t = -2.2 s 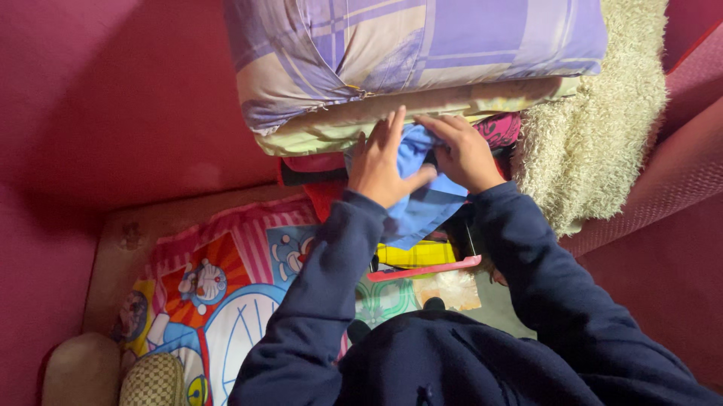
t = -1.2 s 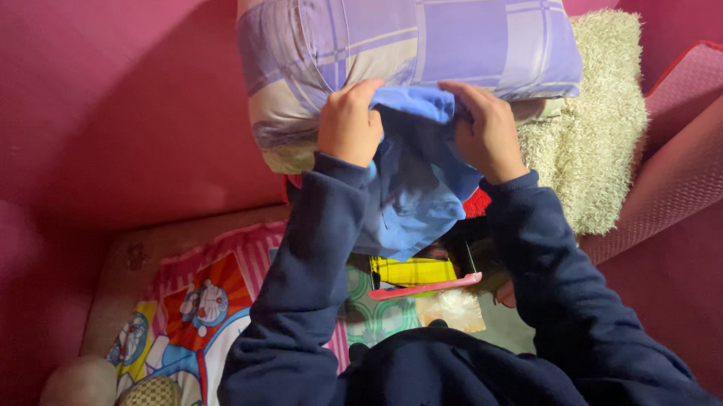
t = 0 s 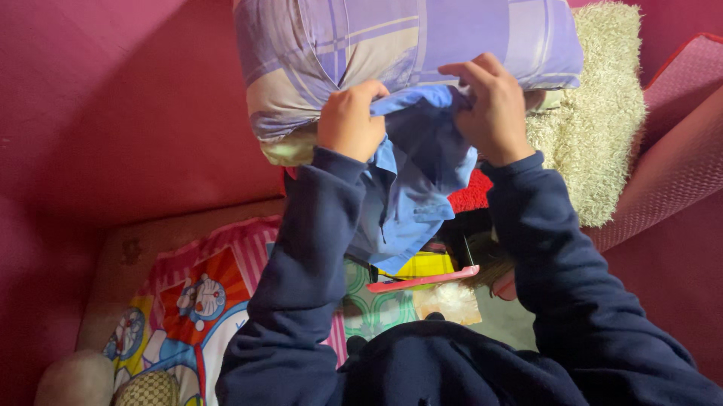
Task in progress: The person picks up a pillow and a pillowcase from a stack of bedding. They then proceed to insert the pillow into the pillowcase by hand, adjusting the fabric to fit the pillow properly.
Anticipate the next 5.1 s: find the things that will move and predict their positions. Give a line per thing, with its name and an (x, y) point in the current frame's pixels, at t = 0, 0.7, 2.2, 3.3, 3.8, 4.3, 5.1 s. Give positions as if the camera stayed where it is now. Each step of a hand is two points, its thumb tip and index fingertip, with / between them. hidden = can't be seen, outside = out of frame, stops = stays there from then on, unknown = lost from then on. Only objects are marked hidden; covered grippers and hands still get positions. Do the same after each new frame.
light blue pillowcase: (409, 171) (405, 136) (407, 139) (410, 155) (396, 146) (400, 182) (417, 152)
left hand: (377, 112)/(385, 95) (307, 66)/(316, 52) (305, 114)/(292, 99) (372, 92)/(382, 91) (334, 69)/(345, 70) (395, 114)/(405, 103) (320, 104)/(316, 86)
right hand: (461, 102)/(442, 74) (520, 59)/(545, 10) unknown

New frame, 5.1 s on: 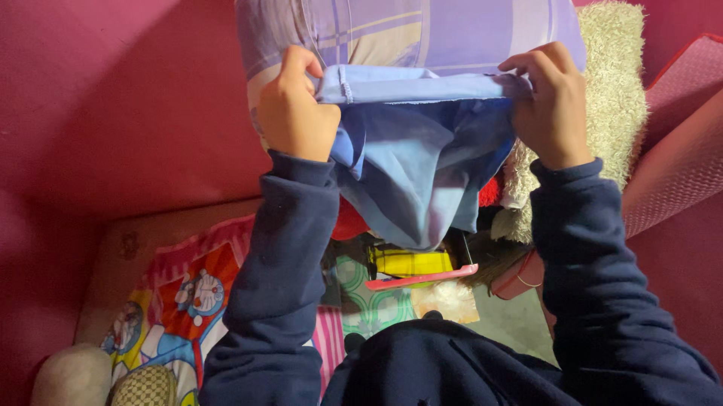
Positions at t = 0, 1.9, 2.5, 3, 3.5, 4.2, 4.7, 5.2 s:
light blue pillowcase: (418, 149) (349, 191) (346, 174) (338, 231) (184, 93) outside outside outside
purple plaid pillow: (407, 43) hidden hidden (440, 88) (214, 302) outside outside outside
left hand: (322, 99)/(318, 80) (293, 119)/(290, 118) (291, 70)/(290, 70) (281, 49)/(281, 56) (166, 114)/(170, 118) outside outside unknown

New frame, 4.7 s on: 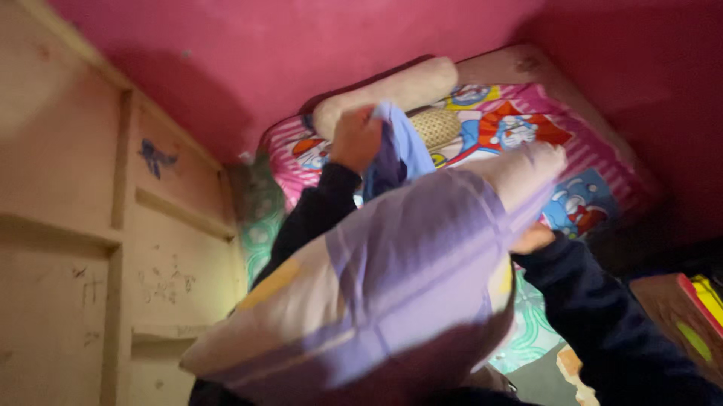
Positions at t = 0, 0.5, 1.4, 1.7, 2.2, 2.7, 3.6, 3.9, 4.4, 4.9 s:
light blue pillowcase: (395, 150) (257, 151) (268, 117) (194, 120) (189, 112) (224, 75) (227, 18) (229, 37) (249, 69) (311, 71)
purple plaid pillow: (390, 288) (329, 262) (268, 230) (221, 226) (206, 205) (222, 167) (216, 100) (234, 122) (253, 150) (254, 117)
left hand: (383, 111)/(384, 116) (234, 109)/(248, 95) (205, 108)/(200, 100) (156, 135)/(140, 130) (131, 130)/(113, 119) (147, 80)/(143, 59) outside outside (202, 48)/(202, 39) (276, 59)/(280, 33)
right hand: (481, 234)/(466, 200) (399, 198)/(382, 183) (255, 180)/(256, 161) (235, 163)/(240, 158) (241, 159)/(249, 149) (263, 133)/(274, 119) (251, 102)/(273, 92) (274, 135)/(286, 129) (297, 161)/(311, 155) (306, 122)/(327, 134)

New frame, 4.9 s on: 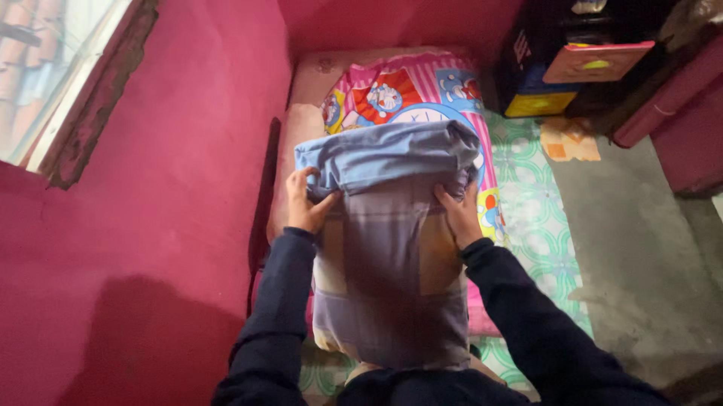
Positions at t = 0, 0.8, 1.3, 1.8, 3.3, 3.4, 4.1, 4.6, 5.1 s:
light blue pillowcase: (390, 156) (392, 161) (402, 180) (404, 188) (408, 110) (409, 111) (410, 148) (398, 146) (407, 174)
purple plaid pillow: (390, 254) (384, 247) (388, 257) (390, 256) (389, 183) (391, 184) (380, 199) (361, 198) (370, 220)
left hand: (338, 193)/(316, 170) (334, 183)/(340, 161) (332, 188)/(326, 167) (334, 210)/(344, 180) (325, 115)/(291, 81) (325, 118)/(292, 81) (340, 167)/(331, 146) (327, 161)/(312, 143) (340, 184)/(324, 175)
right hand: (440, 189)/(460, 175) (447, 173)/(457, 158) (469, 202)/(474, 201) (471, 219)/(479, 191) (510, 114)/(503, 109) (519, 110)/(509, 102) (483, 168)/(481, 161) (458, 152)/(472, 137) (458, 178)/(450, 179)

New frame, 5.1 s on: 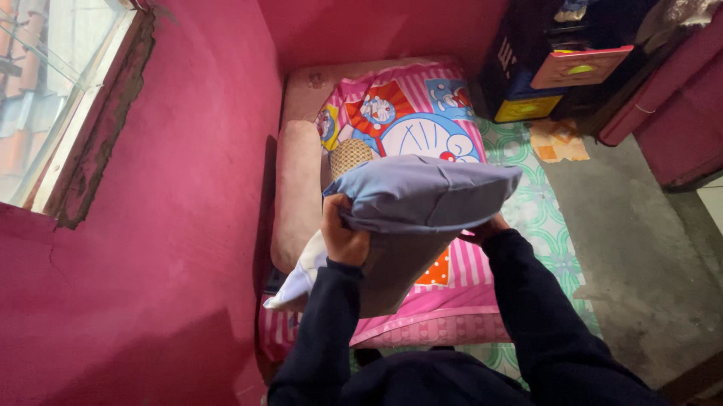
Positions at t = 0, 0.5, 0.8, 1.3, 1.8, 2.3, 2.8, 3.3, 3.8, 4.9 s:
light blue pillowcase: (424, 194) (422, 165) (429, 139) (429, 142) (435, 140) (404, 105) (386, 150) (370, 147) (408, 127) (393, 150)
purple plaid pillow: (390, 242) (409, 220) (412, 200) (401, 204) (409, 208) (387, 180) (385, 208) (366, 213) (377, 207) (367, 215)
left hand: (364, 211)/(349, 204) (337, 202)/(318, 196) (338, 180)/(315, 173) (338, 168)/(315, 149) (321, 165)/(294, 142) (273, 151)/(244, 137) (243, 156)/(216, 135) (269, 164)/(242, 167) (362, 173)/(343, 147) (350, 167)/(315, 137)
right hand: (469, 193)/(459, 193) (466, 230)/(463, 228) (499, 171)/(496, 163) (469, 123)/(474, 113) (484, 136)/(491, 126) (438, 144)/(443, 126) (485, 132)/(496, 104) (459, 150)/(471, 123) (405, 180)/(405, 148) (384, 211)/(398, 142)

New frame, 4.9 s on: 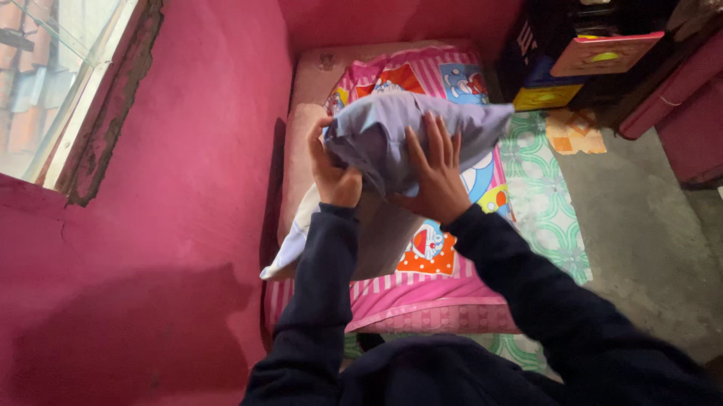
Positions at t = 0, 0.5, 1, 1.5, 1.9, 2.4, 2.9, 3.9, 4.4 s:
light blue pillowcase: (409, 135) (373, 120) (371, 102) (407, 106) (430, 103) (494, 62) (513, 73) (556, 69) (525, 97)
purple plaid pillow: (378, 201) (377, 184) (375, 191) (406, 199) (417, 203) (449, 176) (469, 183) (478, 170) (484, 186)
left hand: (364, 151)/(329, 118) (241, 147)/(198, 120) (183, 144)/(159, 134) (287, 182)/(262, 159) (310, 139)/(311, 126) (307, 189)/(312, 185) (352, 106)/(357, 94) (307, 147)/(312, 145) (329, 208)/(323, 193)
right hand: (395, 198)/(414, 127) (438, 171)/(460, 122) (453, 140)/(465, 117) (490, 135)/(495, 116) (523, 132)/(518, 117) (585, 139)/(571, 124) (602, 134)/(583, 123) (588, 150)/(583, 140) (586, 149)/(594, 140)

